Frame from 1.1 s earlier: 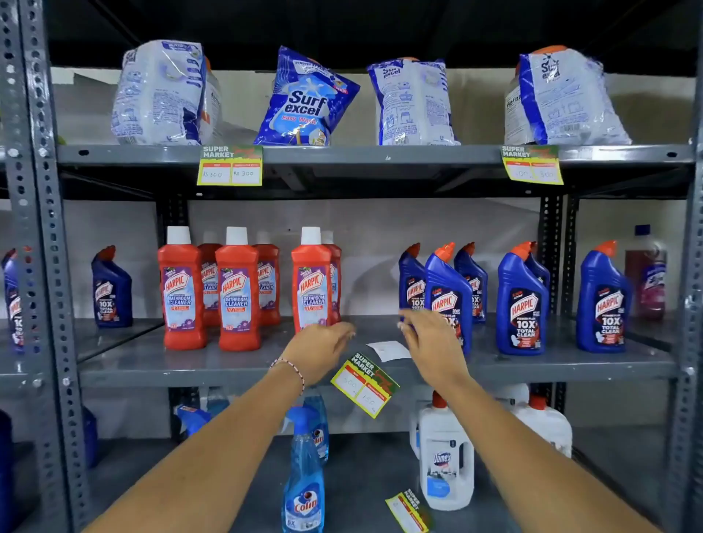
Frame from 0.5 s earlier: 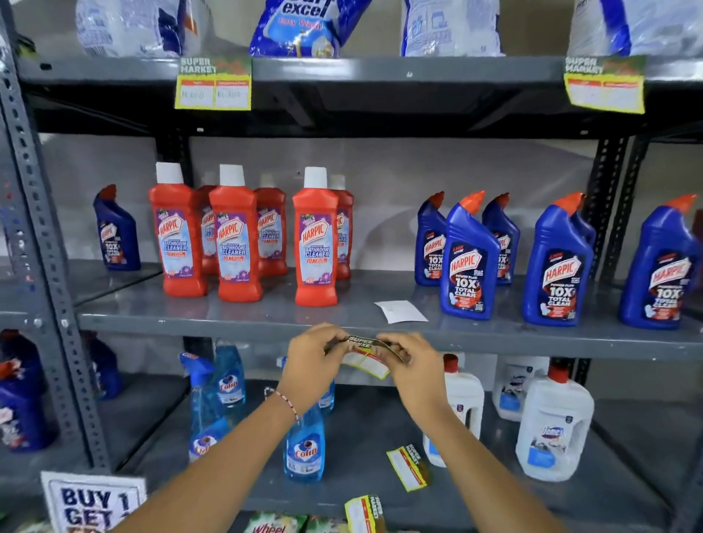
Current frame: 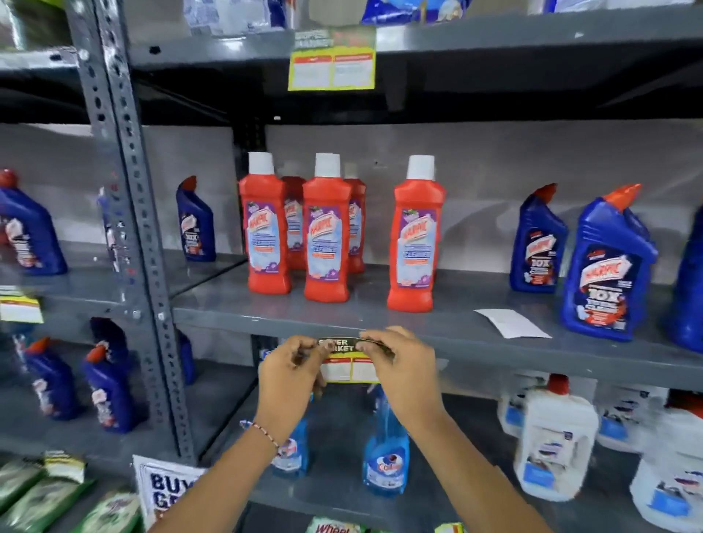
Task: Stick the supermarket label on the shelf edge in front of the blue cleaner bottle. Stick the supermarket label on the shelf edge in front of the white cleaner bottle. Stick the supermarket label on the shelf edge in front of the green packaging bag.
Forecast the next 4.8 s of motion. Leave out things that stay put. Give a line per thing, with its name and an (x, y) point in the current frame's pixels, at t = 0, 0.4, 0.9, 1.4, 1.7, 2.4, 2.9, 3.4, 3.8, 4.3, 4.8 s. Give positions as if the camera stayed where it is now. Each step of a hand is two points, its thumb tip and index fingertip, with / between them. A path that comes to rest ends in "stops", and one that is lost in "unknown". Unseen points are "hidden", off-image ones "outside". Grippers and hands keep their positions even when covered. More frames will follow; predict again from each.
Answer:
green and yellow supermarket price label: (349, 362) (316, 348) (322, 349) (316, 348) stops
green and yellow supermarket price label with white back: (512, 323) (512, 323) (512, 323) (501, 319) (496, 332) (685, 405) outside outside outside stops
green and yellow supermarket price label: (501, 494) (501, 494) (501, 494) (501, 494) (501, 494) (501, 494) (501, 494) (501, 494) (503, 493) (495, 502) outside
left hand: (325, 346)/(324, 358) (295, 327)/(290, 343) (293, 328)/(282, 323) (410, 315)/(429, 305) (473, 345)/(474, 306) (680, 385)/(656, 393) outside/(679, 388) (669, 385)/(639, 414) (509, 487)/(502, 477) (500, 491)/(488, 472) outside
right hand: (364, 346)/(360, 337) (330, 333)/(326, 329) (337, 329)/(345, 316) (471, 311)/(506, 292) (488, 349)/(494, 323) outside outside outside (564, 510)/(569, 522) (516, 506)/(524, 499) outside

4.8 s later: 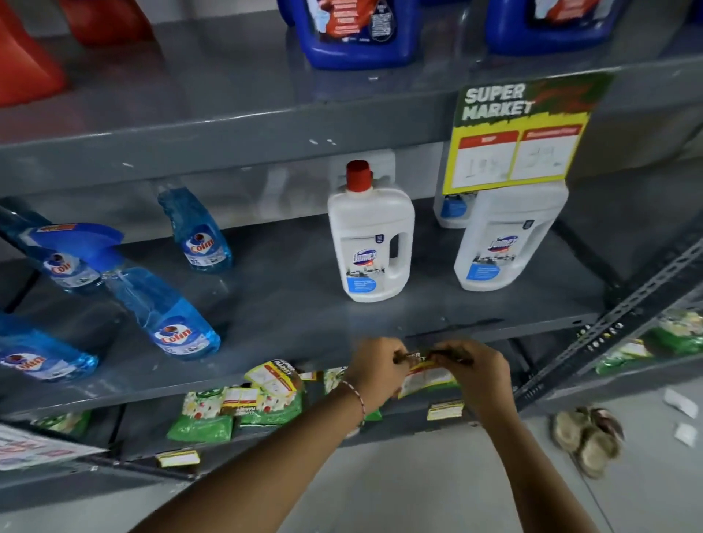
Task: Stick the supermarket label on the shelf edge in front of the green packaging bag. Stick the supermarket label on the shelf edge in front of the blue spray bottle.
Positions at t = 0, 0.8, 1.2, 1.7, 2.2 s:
green and yellow supermarket price label: (426, 374) (437, 353) stops
green and yellow supermarket price label: (275, 379) (275, 379) (281, 381) (171, 412) (130, 414)
left hand: (407, 359)/(405, 366) (406, 346)/(397, 345) (278, 370)/(277, 365) (152, 407)/(141, 418) (112, 404)/(106, 417)
right hand: (436, 362)/(436, 352) (466, 351)/(474, 369) (295, 400)/(302, 388) (186, 402)/(186, 393) (150, 404)/(147, 401)

